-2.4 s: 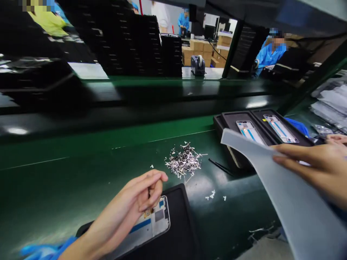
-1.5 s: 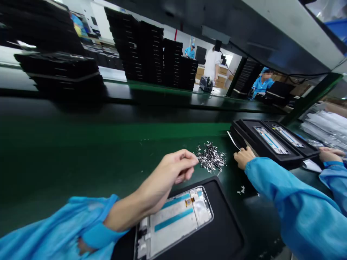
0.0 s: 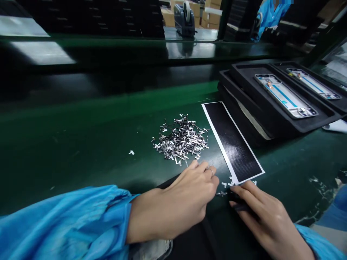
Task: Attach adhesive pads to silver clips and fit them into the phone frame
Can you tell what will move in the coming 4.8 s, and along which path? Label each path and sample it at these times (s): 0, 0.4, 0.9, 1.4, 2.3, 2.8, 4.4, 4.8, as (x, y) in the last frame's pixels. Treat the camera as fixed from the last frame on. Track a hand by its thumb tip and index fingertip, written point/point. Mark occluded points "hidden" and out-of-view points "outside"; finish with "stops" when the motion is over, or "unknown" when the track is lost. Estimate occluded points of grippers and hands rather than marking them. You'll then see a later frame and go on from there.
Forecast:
black tweezers: (242, 205) (258, 200) (255, 192) (259, 200) (274, 210) (266, 204) (258, 219) (253, 208)
small thin silver clip: (223, 194) (228, 194) (234, 189) (236, 190) (234, 206) (234, 209) (218, 195) (218, 201)
left hand: (201, 194)/(213, 199) (212, 192)/(216, 201) (229, 191)/(232, 205) (234, 187)/(241, 195) (222, 206)/(232, 212) (228, 224)/(225, 220) (215, 190)/(219, 220) (211, 197)/(217, 216)
right hand: (244, 205)/(230, 195) (243, 196)/(245, 210) (242, 196)/(248, 210) (246, 199)/(251, 214) (244, 203)/(234, 200) (239, 213)/(239, 223) (238, 221)/(243, 237) (234, 217)/(241, 232)

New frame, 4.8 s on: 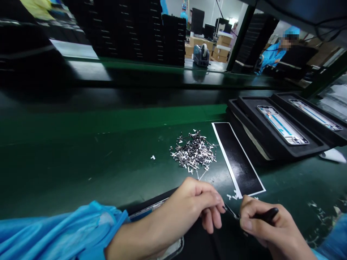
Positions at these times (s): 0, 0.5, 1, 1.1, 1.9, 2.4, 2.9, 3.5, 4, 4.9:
black tweezers: (255, 217) (267, 246) (299, 223) (300, 223) (301, 199) (300, 196) (315, 209) (328, 224) (320, 231) (304, 257)
small thin silver clip: (226, 207) (238, 216) hidden hidden hidden hidden hidden hidden hidden hidden
left hand: (222, 198)/(227, 215) (229, 218)/(234, 236) unknown
right hand: (239, 218)/(245, 235) (248, 230)/(247, 239) (293, 236)/(281, 218) (284, 240)/(274, 218) (283, 194)/(284, 191) (282, 190)/(283, 191) (301, 203)/(298, 201) (309, 218)/(303, 215) (306, 220)/(298, 220) (287, 257)/(282, 249)

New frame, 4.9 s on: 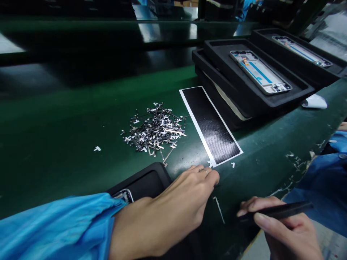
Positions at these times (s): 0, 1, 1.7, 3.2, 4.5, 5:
black tweezers: (275, 212) (273, 191) (272, 193) (268, 190) (258, 195) (247, 201)
left hand: (192, 199)/(214, 184) (197, 190)/(216, 186) (207, 201)/(219, 188) (198, 204)/(220, 186) (196, 199)/(224, 183) (213, 195)/(221, 183)
right hand: (259, 216)/(254, 209) (250, 188)/(252, 185) (245, 186)/(248, 184) (243, 183)/(245, 183) (237, 189)/(232, 180) (235, 198)/(230, 205)

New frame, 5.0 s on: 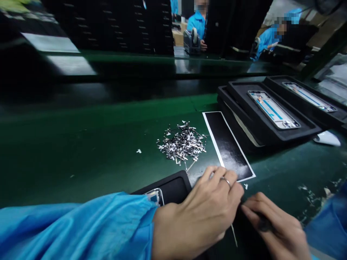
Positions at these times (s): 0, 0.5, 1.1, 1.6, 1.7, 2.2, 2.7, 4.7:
black tweezers: (260, 220) (246, 226) (216, 239) (161, 200) (157, 198) (156, 217) hidden hidden
small thin silver clip: hidden (218, 202) (174, 213) (137, 201) (137, 198) (139, 196) (139, 200) hidden
left hand: (231, 208)/(237, 198) (226, 201)/(222, 214) (170, 212)/(165, 230) (124, 208)/(125, 223) (125, 200)/(126, 216) (129, 201)/(120, 216) (131, 202)/(122, 218) (126, 217)/(128, 213)

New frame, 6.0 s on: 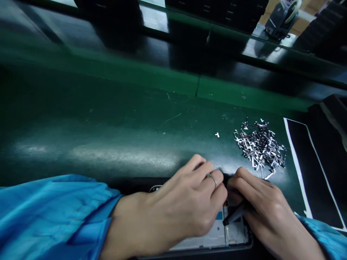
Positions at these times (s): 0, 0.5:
black tweezers: (235, 214) (256, 245)
left hand: (215, 192)/(216, 194) (219, 203)/(217, 200)
right hand: (251, 201)/(237, 207) (270, 218)/(238, 198)

